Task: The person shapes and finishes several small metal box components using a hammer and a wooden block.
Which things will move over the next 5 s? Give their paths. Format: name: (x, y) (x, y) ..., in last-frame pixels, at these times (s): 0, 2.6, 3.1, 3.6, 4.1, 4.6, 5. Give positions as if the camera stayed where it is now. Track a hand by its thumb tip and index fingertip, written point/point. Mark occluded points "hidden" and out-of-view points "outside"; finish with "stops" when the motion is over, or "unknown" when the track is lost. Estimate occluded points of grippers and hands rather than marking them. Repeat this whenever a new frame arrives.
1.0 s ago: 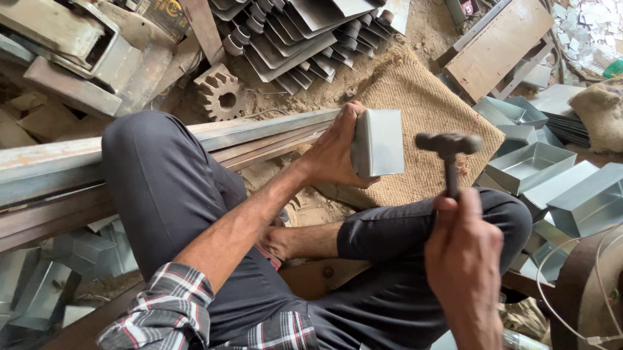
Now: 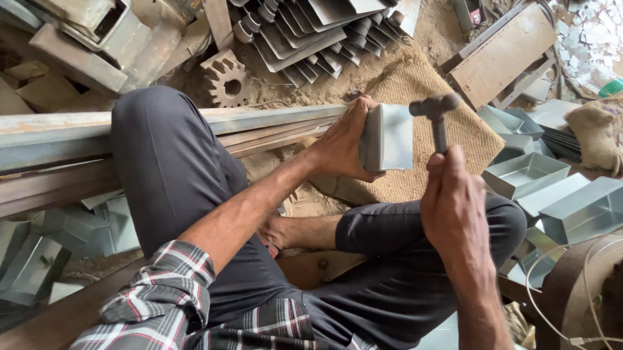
ball-peen hammer: (439, 131) hidden hidden hidden (357, 204) (404, 236) (418, 226)
small sheet-metal box: hidden hidden hidden (73, 293) outside (346, 164) (385, 162)
left hand: (379, 177)/(378, 106) (131, 244)/(133, 224) (112, 212)/(61, 197) (103, 260)/(79, 231) outside (339, 201)/(317, 162) (358, 173)/(348, 143)
right hand: (436, 158)/(436, 170) (412, 190)/(409, 204) unknown

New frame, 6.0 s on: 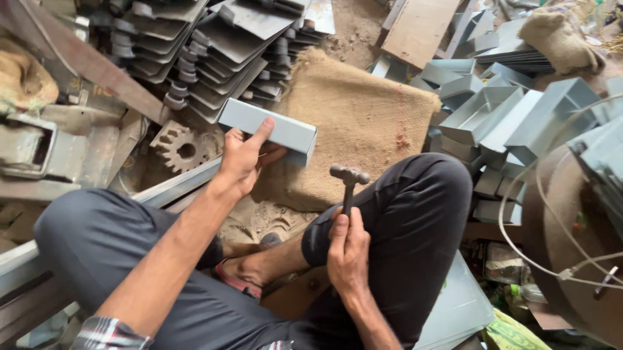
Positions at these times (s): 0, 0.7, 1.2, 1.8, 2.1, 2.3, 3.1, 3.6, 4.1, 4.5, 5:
ball-peen hammer: (349, 197) (449, 123) (344, 198) (338, 210) (340, 210) (345, 207) (355, 147) (367, 73) (406, 104) (350, 70) (426, 193)
small sheet-metal box: (269, 131) (278, 136) (273, 137) (272, 134) (287, 123) (310, 132) (310, 129) (314, 127) (317, 127) (312, 126) (304, 127)
left hand: (272, 124)/(274, 126) (285, 131)/(290, 137) (280, 131)/(283, 139) (282, 139)/(287, 145) (303, 162)/(303, 159) (311, 170)/(310, 170) (316, 166)/(320, 161) (319, 164)/(321, 163) (320, 164)/(320, 165) (318, 162)/(319, 163) (313, 164)/(317, 160)
right hand: (344, 214)/(335, 222) (424, 189)/(395, 187) (337, 218)/(337, 222) (333, 224)/(329, 232) (335, 224)/(330, 232) (339, 223)/(333, 231) (339, 194)/(341, 181) (361, 144)/(367, 146) (341, 137)/(350, 143) (353, 136)/(345, 138) (380, 203)/(385, 187)

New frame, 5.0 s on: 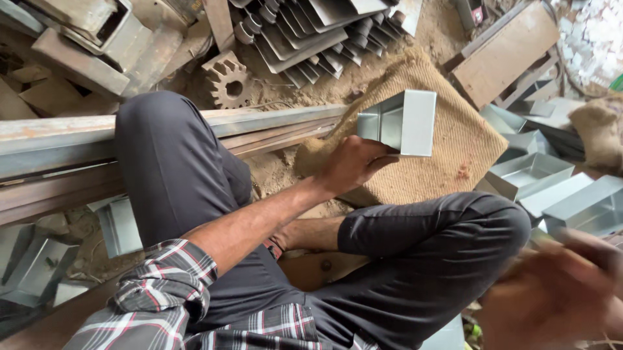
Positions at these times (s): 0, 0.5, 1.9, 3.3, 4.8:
ball-peen hammer: (594, 248) (512, 197) (467, 186) (596, 229) (438, 218)
right hand: (533, 237)/(528, 223) (479, 220)/(469, 224) (460, 216)/(453, 220) (541, 222)/(526, 218) (427, 237)/(412, 241)

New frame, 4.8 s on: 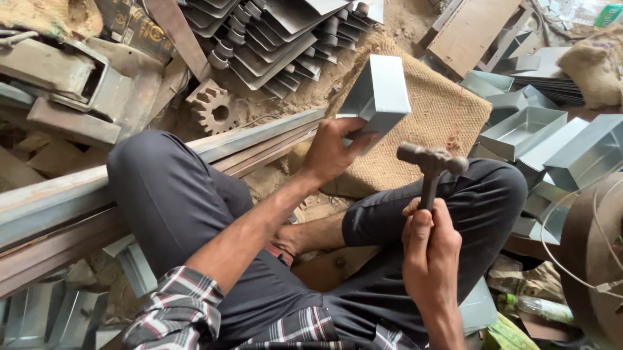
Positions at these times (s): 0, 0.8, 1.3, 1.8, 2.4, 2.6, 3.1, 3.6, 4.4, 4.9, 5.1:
ball-peen hammer: (428, 188) (548, 200) (524, 165) (511, 125) (488, 131) (540, 191) (519, 133) (407, 167) (504, 146) (435, 161) (422, 174)
small sheet-metal box: (375, 97) (353, 136) (358, 135) (354, 137) (356, 139) (357, 138) (358, 140) (357, 141) (362, 100) stops
left hand: (376, 136)/(376, 131) (358, 149)/(343, 120) (356, 151)/(345, 123) (357, 151)/(342, 126) (358, 154)/(343, 127) (359, 152)/(344, 127) (359, 155)/(345, 130) (360, 158)/(346, 133) (374, 139)/(371, 139) (372, 135)/(366, 135) (377, 134)/(369, 128)
right hand: (421, 208)/(409, 216) (483, 180)/(476, 176) (488, 163)/(474, 165) (469, 160)/(457, 161) (465, 153)/(453, 161) (477, 170)/(473, 173) (472, 154)/(465, 154) (399, 181)/(396, 186) (477, 178)/(460, 186) (426, 178)/(419, 192) (418, 189)/(409, 204)

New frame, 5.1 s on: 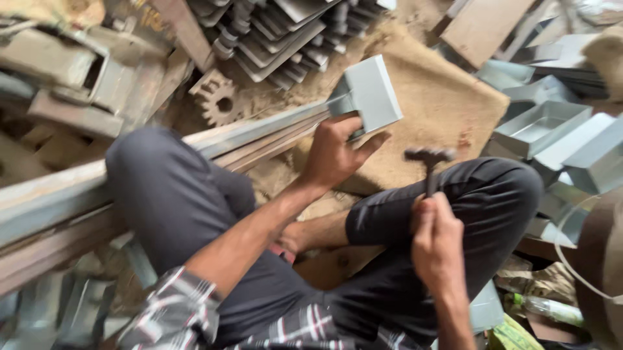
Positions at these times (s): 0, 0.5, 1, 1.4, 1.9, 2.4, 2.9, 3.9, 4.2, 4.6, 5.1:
ball-peen hammer: (430, 180) (396, 182) (404, 181) (469, 172) (463, 133) (457, 79) (401, 111) (370, 121) (366, 125) (363, 129) (361, 135)
small sheet-metal box: (366, 96) (353, 92) (357, 101) (373, 109) (383, 87) (367, 78) (349, 93) (345, 103) stops
left hand: (383, 136)/(375, 130) (364, 120)/(369, 127) (369, 123)/(368, 124) (397, 179)/(391, 170) (392, 150)/(400, 125) (365, 119)/(350, 81) (359, 144)/(349, 55) (338, 148)/(348, 61) (336, 144)/(341, 70) (339, 145)/(345, 70) (336, 142)/(347, 65)
right hand: (425, 196)/(416, 211) (394, 197)/(389, 207) (401, 194)/(389, 208) (452, 183)/(440, 187) (426, 129)/(445, 135) (427, 92)/(442, 88) (401, 114)/(412, 119) (376, 120)/(381, 126) (371, 126)/(379, 132) (371, 130)/(377, 136) (367, 137)/(377, 142)

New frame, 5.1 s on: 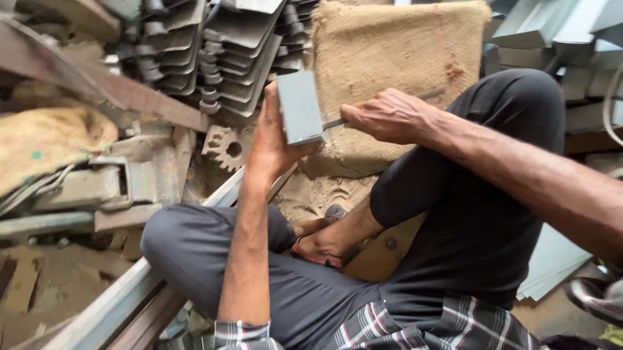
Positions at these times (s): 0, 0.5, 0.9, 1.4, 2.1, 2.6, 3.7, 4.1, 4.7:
left hand: (322, 143)/(284, 78) (321, 143)/(280, 80) (328, 146)/(286, 85) (324, 144)/(283, 94) (326, 142)/(281, 94) (328, 145)/(282, 88) (326, 145)/(284, 89) (327, 145)/(285, 86) (329, 143)/(290, 81)
right hand: (351, 120)/(364, 118) (342, 120)/(351, 113) (343, 126)/(346, 120) (335, 129)/(342, 123) (336, 127)/(346, 122) (336, 126)/(346, 121) (335, 130)/(344, 125) outside unknown

